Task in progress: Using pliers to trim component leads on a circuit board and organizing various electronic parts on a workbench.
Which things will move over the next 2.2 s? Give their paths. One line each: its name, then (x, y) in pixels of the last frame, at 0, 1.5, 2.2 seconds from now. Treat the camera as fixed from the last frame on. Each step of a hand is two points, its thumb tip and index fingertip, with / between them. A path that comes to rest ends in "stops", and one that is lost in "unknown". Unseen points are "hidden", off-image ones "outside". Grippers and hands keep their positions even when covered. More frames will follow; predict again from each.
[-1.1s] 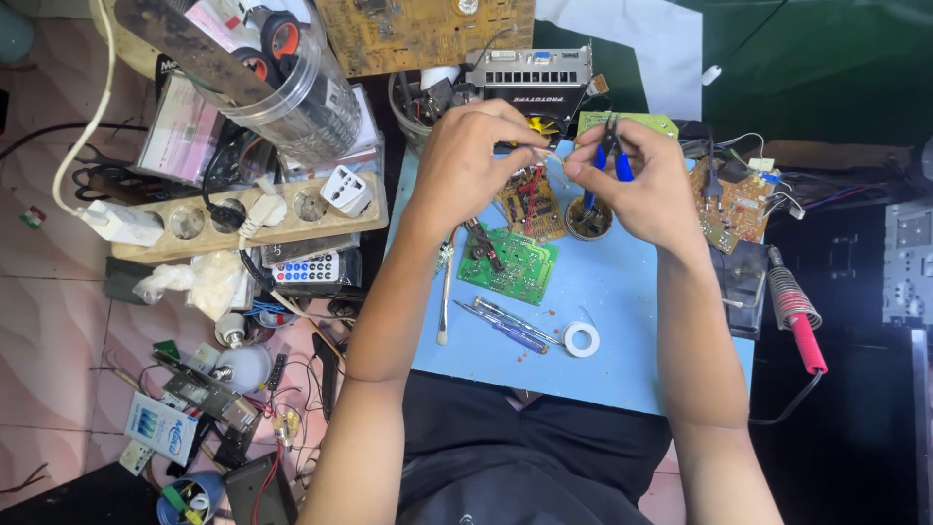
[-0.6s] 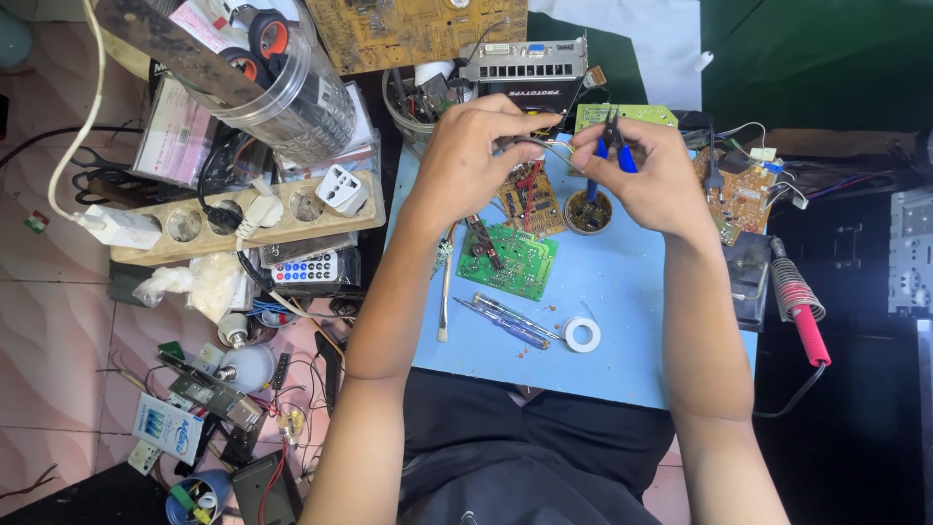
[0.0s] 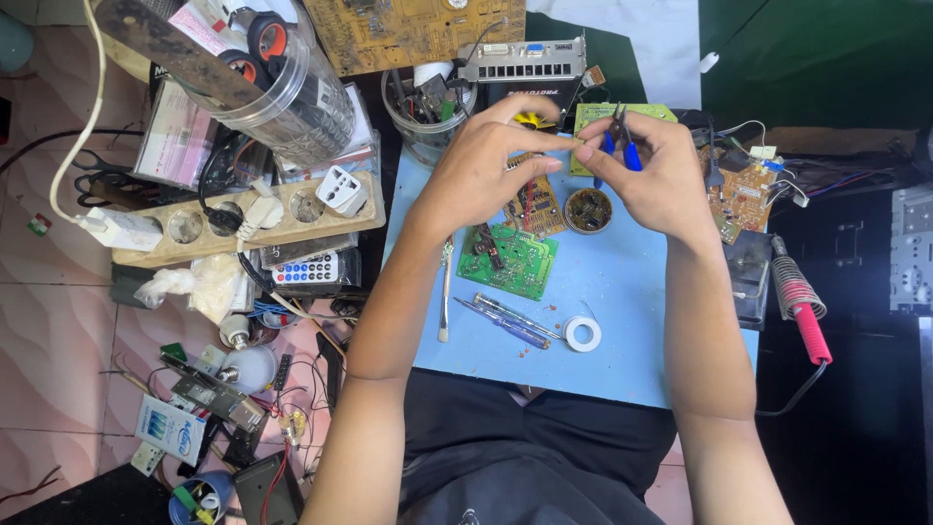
left hand: (560, 162)/(576, 142) (547, 148)/(560, 150) (545, 153)/(559, 149)

